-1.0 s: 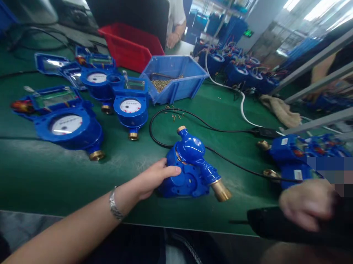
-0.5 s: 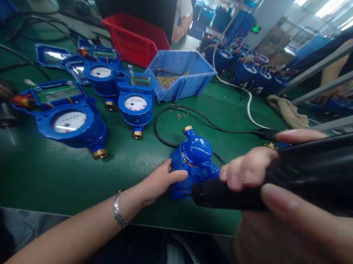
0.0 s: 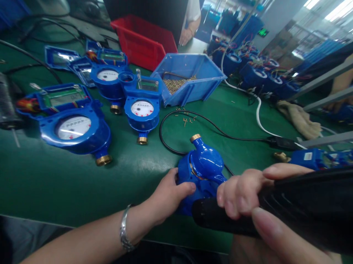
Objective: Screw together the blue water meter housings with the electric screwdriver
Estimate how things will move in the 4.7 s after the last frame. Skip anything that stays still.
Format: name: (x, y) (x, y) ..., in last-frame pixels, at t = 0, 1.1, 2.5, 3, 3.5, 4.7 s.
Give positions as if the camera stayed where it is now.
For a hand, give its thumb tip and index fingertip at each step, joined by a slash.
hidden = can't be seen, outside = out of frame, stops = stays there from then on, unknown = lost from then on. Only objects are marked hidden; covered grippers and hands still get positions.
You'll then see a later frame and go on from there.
blue water meter: (200, 175) (221, 189) (221, 189) (214, 197) (200, 189) (229, 214)
black electric screwdriver: (276, 208) (318, 217) hidden (313, 178) (274, 152) hidden
left hand: (196, 184)/(190, 169) (188, 125)/(183, 122) (201, 179)/(195, 186) (195, 186)/(185, 166) (201, 193)/(193, 168) (200, 189)/(183, 169)
right hand: (248, 201)/(269, 174) (278, 216)/(292, 175) unknown

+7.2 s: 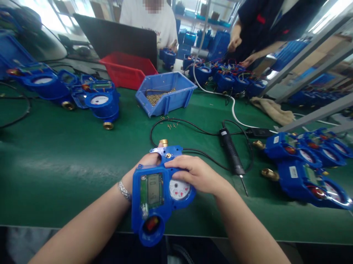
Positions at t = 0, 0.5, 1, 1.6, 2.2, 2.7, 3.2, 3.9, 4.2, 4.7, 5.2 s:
blue water meter: (163, 191) (151, 180) (158, 173) (162, 172) (162, 169) (162, 170) (162, 174) (164, 173) (162, 170) (163, 171) (172, 168)
left hand: (171, 148)/(173, 159) (128, 164)/(141, 163) (140, 155)/(150, 156) (150, 190)/(150, 173) (158, 201)/(167, 171) (162, 197)/(166, 177) (166, 186)/(166, 172) (171, 195)/(164, 176) (164, 198)/(160, 175) (138, 164)/(142, 162) (162, 150)/(167, 149)
right hand: (170, 178)/(162, 167) (167, 166)/(162, 159) (169, 167)/(169, 154) (170, 170)/(174, 147) (179, 186)/(175, 151) (155, 194)/(169, 165) (154, 203)/(167, 171) (164, 187)/(174, 171) (170, 192)/(173, 169) (166, 168)/(173, 146) (169, 166)/(192, 146)

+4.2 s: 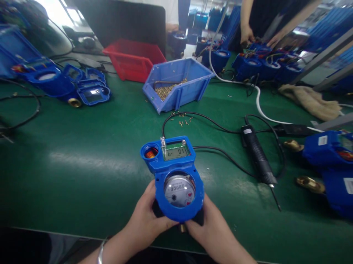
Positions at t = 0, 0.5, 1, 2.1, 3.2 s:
blue water meter: (175, 178) (178, 182) (189, 178) (218, 197) (176, 195)
left hand: (180, 214)/(173, 184) (148, 172)/(153, 168) (177, 157)/(181, 153) (213, 183)/(205, 173) (154, 173)/(174, 168)
right hand: (186, 207)/(188, 177) (182, 180)/(189, 150) (186, 179)/(211, 149) (243, 182)/(207, 172) (181, 192)/(195, 156)

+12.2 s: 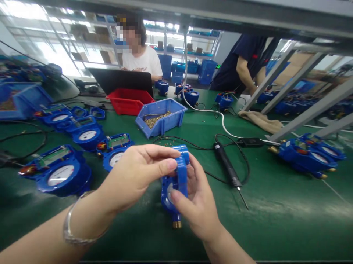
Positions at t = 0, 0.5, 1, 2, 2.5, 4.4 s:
blue water meter: (171, 194) (171, 194) (171, 194) (176, 186) (178, 198) (178, 197)
blue meter cover with window: (181, 172) (190, 195) (185, 201) (207, 165) (176, 170) (175, 174)
left hand: (179, 161)/(180, 155) (190, 208)/(183, 155) (177, 169)/(181, 165) (173, 181)/(166, 156) (171, 195)/(167, 162) (172, 177)/(168, 168)
right hand: (171, 188)/(184, 152) (201, 178)/(183, 172) (196, 184)/(177, 181) (209, 172)/(209, 152) (175, 184)/(176, 152) (184, 159)/(177, 167)

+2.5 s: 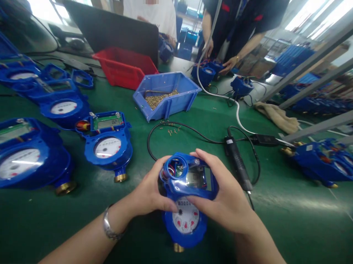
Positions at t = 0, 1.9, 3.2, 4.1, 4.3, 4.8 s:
blue water meter: (185, 205) (184, 201) (178, 202) (172, 198) (174, 203) (171, 201)
blue meter cover with window: (190, 176) (183, 174) hidden hidden hidden hidden
left hand: (180, 209)/(173, 157) (181, 181)/(173, 164) (168, 210)/(176, 204) (166, 194)/(172, 199) (169, 198)/(175, 198) (163, 199)/(169, 195)
right hand: (187, 194)/(194, 151) (196, 156)/(186, 165) (200, 248)/(196, 224) (169, 212)/(167, 209) (196, 183)/(173, 179) (231, 130)/(231, 128)

